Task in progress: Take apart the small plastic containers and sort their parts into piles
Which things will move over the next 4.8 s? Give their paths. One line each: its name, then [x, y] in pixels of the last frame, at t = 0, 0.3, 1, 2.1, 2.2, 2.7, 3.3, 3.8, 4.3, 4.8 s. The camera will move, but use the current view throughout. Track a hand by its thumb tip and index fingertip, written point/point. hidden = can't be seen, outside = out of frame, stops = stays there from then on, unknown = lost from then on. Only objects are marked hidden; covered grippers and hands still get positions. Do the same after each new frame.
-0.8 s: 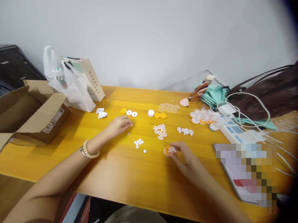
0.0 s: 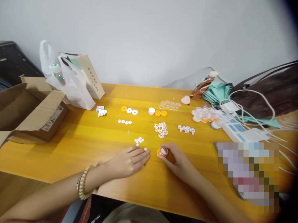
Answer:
orange container cover disc: [162, 152] [160, 153] [151, 160] [150, 151] [151, 150] [150, 144] [148, 128] [149, 131] [148, 133] [151, 135]
clear plastic dome lid: [163, 151] [162, 151] [155, 155] [154, 147] [154, 145] [155, 141] [150, 126] [150, 127] [150, 130] [184, 102]
white perforated plastic rotor: [163, 151] [161, 151] [156, 155] [153, 148] [154, 147] [154, 142] [150, 127] [150, 128] [150, 131] [151, 134]
left hand: [143, 164]/[150, 157] [141, 162]/[146, 153] [154, 165]/[153, 158] [152, 156]/[154, 150] [152, 155]/[155, 149] [151, 148]/[156, 141] [148, 133]/[149, 128] [148, 134]/[149, 129] [150, 139]/[149, 133] [150, 140]/[152, 133]
right hand: [163, 156]/[161, 148] [162, 156]/[160, 148] [150, 156]/[157, 155] [153, 153]/[157, 140] [153, 152]/[158, 139] [151, 144]/[153, 141] [146, 130]/[150, 126] [147, 131]/[149, 127] [148, 133]/[150, 131] [183, 103]/[183, 98]

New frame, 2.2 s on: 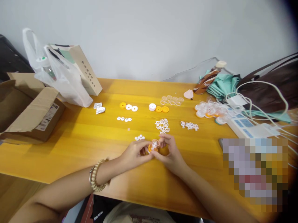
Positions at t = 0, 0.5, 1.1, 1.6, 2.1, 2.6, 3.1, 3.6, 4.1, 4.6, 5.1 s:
orange container cover disc: [152, 149] [151, 143] [148, 126] [150, 128] [149, 131] [151, 133] [151, 133] [150, 132] [151, 132] [150, 133] [151, 136]
clear plastic dome lid: [156, 144] [156, 140] [150, 124] [150, 125] [151, 128] [188, 96] [158, 96] stops
white perforated plastic rotor: [155, 145] [155, 140] [150, 124] [150, 125] [151, 128] [152, 131] [152, 131] [151, 131] [151, 131] [151, 131] [154, 132]
left hand: [153, 154]/[156, 148] [152, 147]/[157, 140] [148, 130]/[150, 126] [149, 132]/[150, 126] [151, 136]/[150, 130] [151, 137]/[153, 130] [151, 137]/[153, 130] [137, 130]/[142, 124] [125, 129]/[130, 131] [149, 138]/[151, 132] [155, 140]/[155, 134]
right hand: [154, 150]/[159, 138] [152, 143]/[154, 140] [146, 128]/[150, 123] [147, 129]/[150, 125] [149, 131]/[151, 128] [186, 98]/[186, 92] [156, 100]/[156, 97] [162, 103]/[158, 99] [151, 136]/[150, 126] [151, 136]/[151, 132] [153, 134]/[154, 135]

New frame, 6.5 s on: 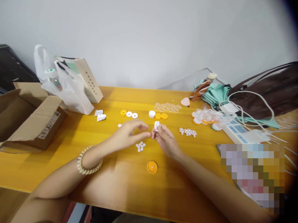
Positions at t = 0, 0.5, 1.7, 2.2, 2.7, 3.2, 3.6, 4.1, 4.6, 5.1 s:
white perforated plastic rotor: [157, 126] [153, 126] [155, 133] [151, 127] [150, 127] [149, 124] [154, 130] [155, 129] [156, 132] [157, 133]
left hand: [151, 138]/[151, 132] [153, 130]/[153, 126] [151, 137]/[158, 131] [151, 132]/[152, 126] [147, 132]/[151, 125] [150, 127]/[151, 124] [153, 131]/[157, 131] [154, 133]/[155, 130] [153, 132]/[151, 131] [154, 133]/[153, 133]
right hand: [159, 127]/[156, 131] [157, 128]/[154, 132] [156, 130]/[153, 130] [155, 131]/[155, 127] [159, 128]/[161, 126] [161, 134]/[161, 132] [159, 128]/[157, 131] [157, 132]/[158, 130] [159, 128]/[160, 132] [158, 128]/[161, 132]

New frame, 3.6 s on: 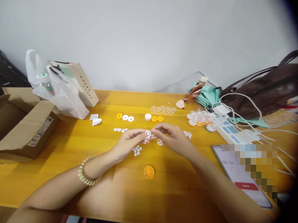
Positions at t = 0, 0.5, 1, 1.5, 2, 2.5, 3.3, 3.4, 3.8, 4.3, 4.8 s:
white perforated plastic rotor: [149, 133] [150, 132] [151, 136] [151, 136] [151, 134] [151, 132] [147, 135] [145, 132] [145, 131] [149, 134] [187, 126]
left hand: [148, 134]/[152, 134] [149, 136]/[150, 134] [148, 135]/[146, 135] [149, 136]/[147, 136] [148, 135]/[148, 136] [149, 136]/[149, 134] [148, 139]/[149, 132] [147, 137]/[147, 130] [146, 137]/[147, 128] [148, 137]/[149, 131] [147, 136]/[148, 133]
right hand: [153, 131]/[152, 134] [152, 136]/[152, 133] [153, 132]/[154, 135] [153, 132]/[155, 135] [153, 130]/[154, 132] [149, 137]/[150, 133] [149, 138]/[153, 135] [152, 135]/[155, 131] [160, 136]/[157, 134] [153, 134]/[151, 135] [185, 125]/[188, 125]

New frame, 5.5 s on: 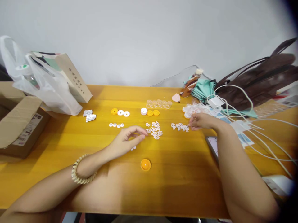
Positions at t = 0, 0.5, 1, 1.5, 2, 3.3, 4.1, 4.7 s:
orange container cover disc: [146, 165] [145, 163] [146, 163] [146, 161] [150, 151] [150, 111] stops
left hand: [144, 137]/[147, 137] [145, 169]/[148, 161] [146, 170]/[148, 161] [149, 169]/[146, 159] [145, 165]/[144, 160] [145, 162]/[145, 157] [145, 159]/[143, 159] [146, 161]/[145, 162]
right hand: [188, 126]/[191, 124] [155, 170]/[152, 158] [149, 168]/[148, 160] [147, 168]/[145, 157] [152, 155]/[149, 144] [151, 142]/[149, 138] [146, 163]/[146, 160] [148, 162]/[147, 159]

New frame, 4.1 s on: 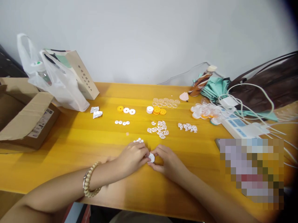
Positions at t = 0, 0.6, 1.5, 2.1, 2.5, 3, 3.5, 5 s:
left hand: [150, 158]/[148, 158] [152, 160]/[150, 161] [134, 143]/[135, 145] [153, 155]/[151, 154] [152, 156]/[152, 156] [135, 139]/[135, 138] [145, 152]/[145, 150] [128, 140]/[131, 139]

